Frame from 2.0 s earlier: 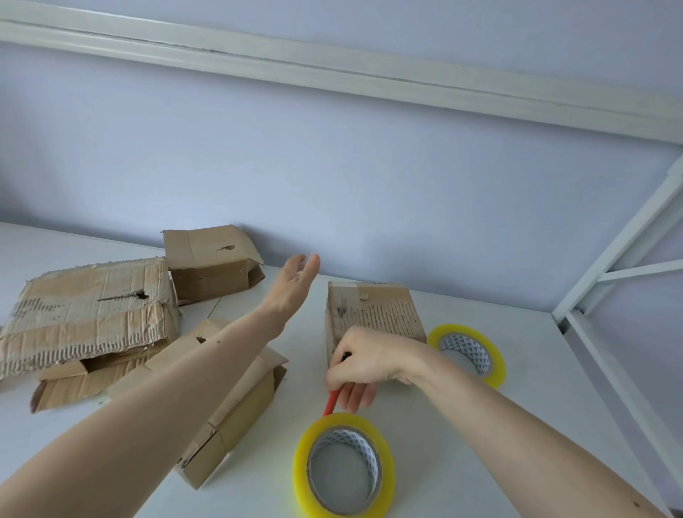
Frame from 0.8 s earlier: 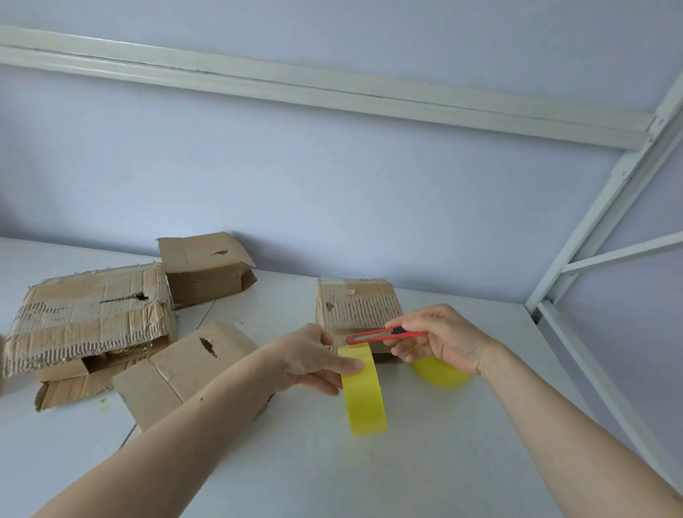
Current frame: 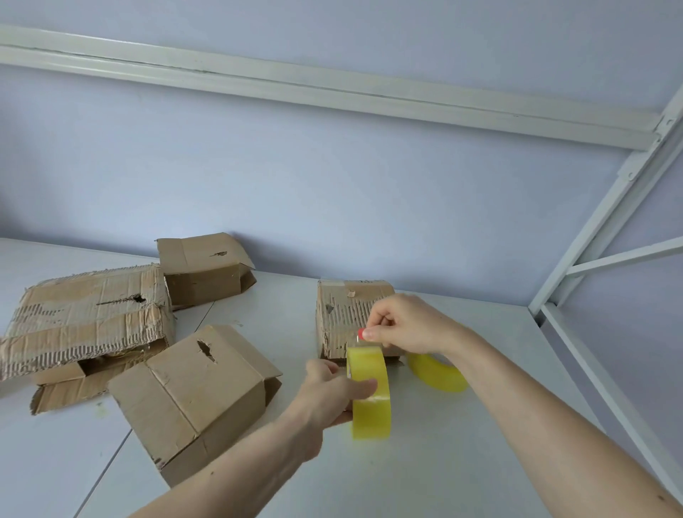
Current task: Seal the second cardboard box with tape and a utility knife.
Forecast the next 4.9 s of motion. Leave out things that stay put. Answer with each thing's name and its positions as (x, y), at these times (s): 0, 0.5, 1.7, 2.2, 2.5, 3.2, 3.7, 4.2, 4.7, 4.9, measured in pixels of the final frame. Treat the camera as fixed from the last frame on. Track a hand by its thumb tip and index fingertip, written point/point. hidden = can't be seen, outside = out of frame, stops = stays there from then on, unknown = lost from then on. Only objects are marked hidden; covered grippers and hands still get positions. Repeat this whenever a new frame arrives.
yellow tape roll: (368, 392) (360, 410) (354, 400) (351, 395) (349, 400) (352, 405) stops
red utility knife: (371, 334) (365, 254) (331, 279) (364, 265) (372, 267) (414, 394) stops
left hand: (376, 382)/(345, 369) (359, 348)/(358, 343) (367, 355)/(366, 363) (353, 328)/(372, 366) (342, 330)/(365, 363) (356, 345)/(364, 363) (361, 351)/(361, 361) (363, 351)/(364, 363) stops
right hand: (359, 333)/(371, 336) (356, 254)/(364, 260) (326, 280)/(336, 282) (329, 267)/(350, 265) (362, 274)/(364, 275) (330, 294)/(332, 276) (316, 274)/(339, 296) (317, 273)/(332, 299) (317, 275)/(337, 300) (318, 276)/(342, 300)

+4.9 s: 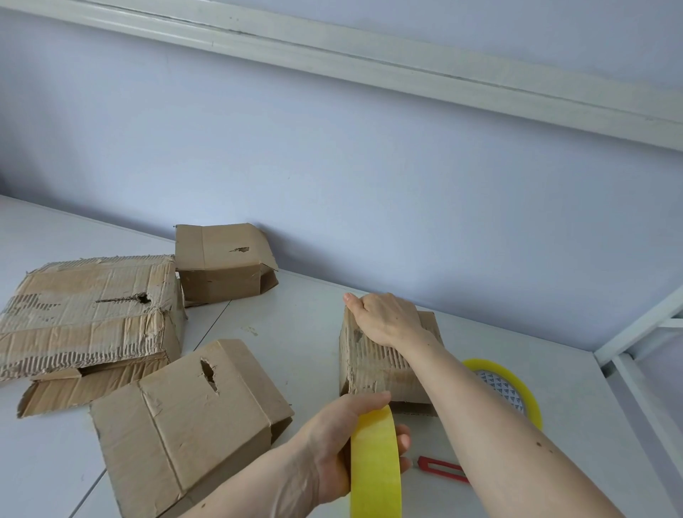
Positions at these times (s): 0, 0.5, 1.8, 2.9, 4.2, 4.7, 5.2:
yellow tape roll: (376, 465) (376, 463) (369, 461) (367, 386) (343, 391) (352, 391) (350, 389)
small worn cardboard box: (388, 355) (390, 356) (396, 355) (396, 318) (379, 330) (384, 331) (386, 333)
left hand: (400, 410)/(397, 424) (398, 406)/(395, 420) (401, 402)/(399, 399) (393, 334)/(387, 329) (367, 334)/(367, 351) (364, 325)/(370, 349) (370, 333)/(374, 349)
right hand: (348, 291)/(373, 324) (340, 293)/(373, 325) (382, 303)/(389, 335) (376, 262)/(402, 294) (372, 266)/(382, 300) (358, 279)/(365, 291) (370, 309)/(371, 296)

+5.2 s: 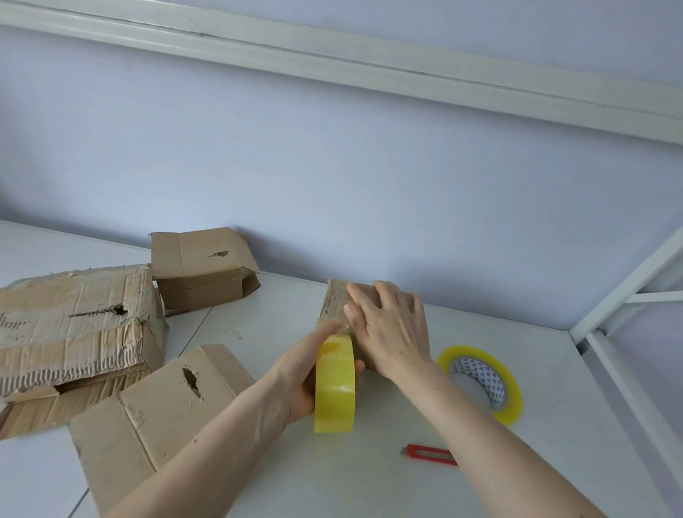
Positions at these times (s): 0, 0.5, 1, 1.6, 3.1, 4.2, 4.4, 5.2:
yellow tape roll: (335, 385) (330, 387) (323, 396) (327, 400) (352, 407) (366, 402) (363, 400) (364, 409)
small worn cardboard box: (368, 327) (367, 320) (367, 310) (369, 324) (366, 324) (377, 324) stops
left hand: (351, 327)/(358, 343) (347, 334)/(327, 328) (338, 337)/(345, 366) (352, 348)/(357, 371) (364, 350)/(367, 371) (321, 344)/(354, 370) (290, 334)/(300, 358) (340, 294)/(319, 289)
right hand: (352, 304)/(353, 292) (349, 287)/(372, 299) (345, 244)/(374, 260) (343, 256)/(372, 278) (332, 262)/(356, 284) (340, 340)/(363, 363) (340, 341)/(361, 358) (342, 351)/(362, 372)

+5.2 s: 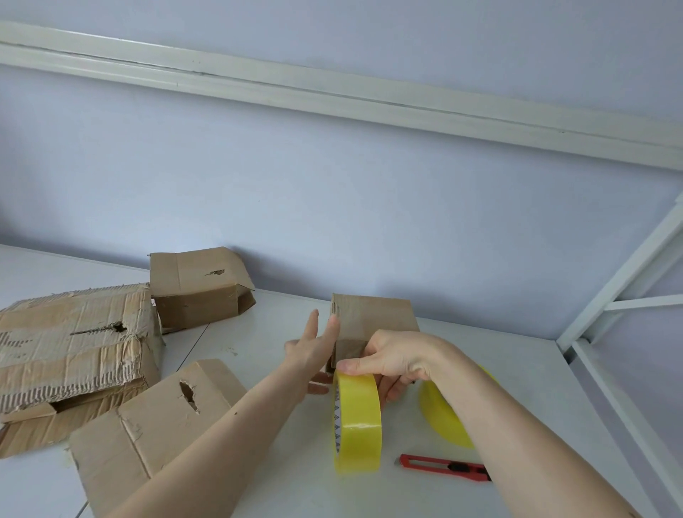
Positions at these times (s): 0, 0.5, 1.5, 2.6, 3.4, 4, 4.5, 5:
yellow tape roll: (357, 421) (355, 420) (355, 398) (347, 379) (353, 369) (343, 393) (347, 426) (343, 421)
small worn cardboard box: (372, 332) (376, 331) (374, 324) (370, 307) (375, 324) (373, 324) (369, 325) (373, 330)
left hand: (332, 308)/(312, 304) (337, 326)/(336, 309) (314, 313)/(325, 342) (364, 350)/(327, 318) (370, 348)/(349, 319) (358, 358)/(343, 332) (364, 377)/(358, 364) (363, 378)/(358, 379)
right hand: (335, 362)/(354, 383) (334, 357)/(362, 382) (332, 331)/(342, 309) (332, 276)/(331, 281) (342, 277)/(350, 293) (325, 290)/(343, 271) (348, 268)/(358, 256) (409, 444)/(417, 426)

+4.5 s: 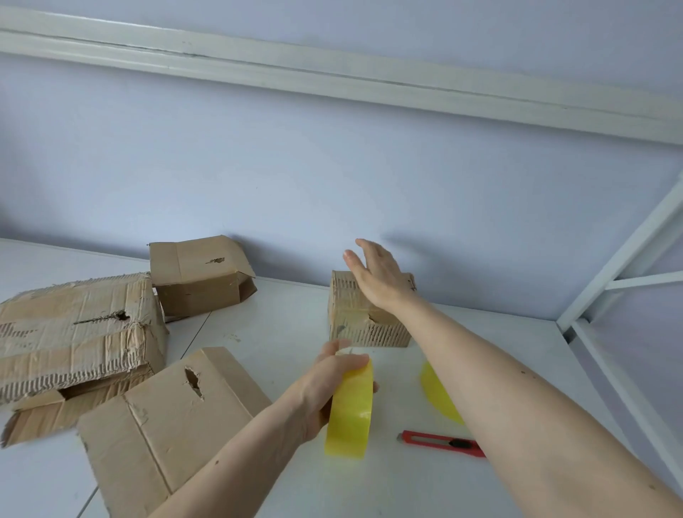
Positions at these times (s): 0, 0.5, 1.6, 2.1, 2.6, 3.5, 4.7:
yellow tape roll: (350, 407) (346, 402) (354, 402) (352, 408) (341, 411) (340, 412) (378, 377)
red utility knife: (444, 443) (444, 443) (380, 329) (373, 300) (360, 309) (362, 329) (419, 356)
small worn cardboard box: (370, 309) (374, 313) (374, 313) (359, 316) stops
left hand: (366, 359)/(360, 347) (365, 360)/(360, 361) (373, 372)/(369, 356) (372, 372)/(361, 353) (365, 378)/(361, 356) (364, 386)/(360, 359) (390, 417)/(361, 358)
right hand: (348, 252)/(358, 241) (411, 422)/(419, 405) (397, 321)/(389, 322) (356, 312)/(350, 297) (341, 315)/(339, 292) (352, 300)/(349, 324) (370, 356)/(387, 358)

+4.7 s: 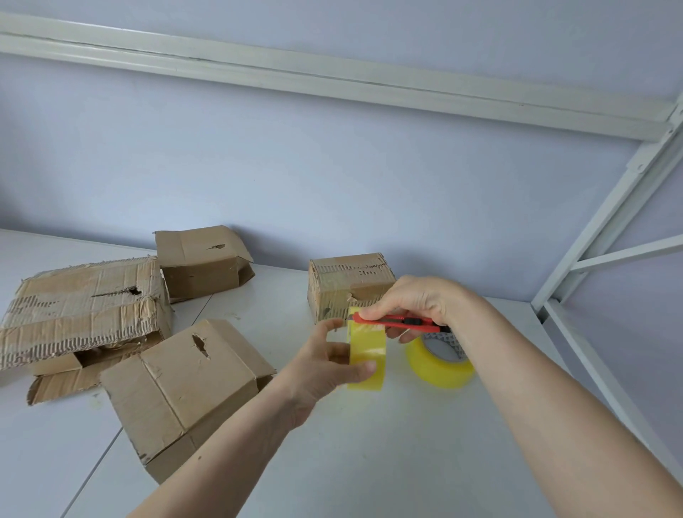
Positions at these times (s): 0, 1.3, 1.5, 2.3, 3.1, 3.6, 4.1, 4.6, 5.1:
yellow tape roll: (366, 348) (383, 397) stops
red utility knife: (400, 323) (355, 392) stops
small worn cardboard box: (350, 287) (358, 288) (358, 289) (356, 289) (361, 304) (367, 305) (361, 302) (354, 298) (355, 300)
left hand: (373, 369)/(348, 325) (314, 260)/(325, 271) (315, 261)/(325, 270) (312, 260)/(319, 271) (314, 275)/(329, 285) (316, 272)/(334, 286) (318, 275)/(328, 286) (312, 275)/(332, 283) (312, 277)/(328, 284)
right hand: (356, 320)/(371, 323) (321, 252)/(326, 271) (325, 259)/(325, 274) (322, 266)/(326, 263) (320, 266)/(333, 280) (330, 269)/(341, 264) (334, 269)/(339, 273) (316, 257)/(335, 279) (320, 260)/(331, 265)

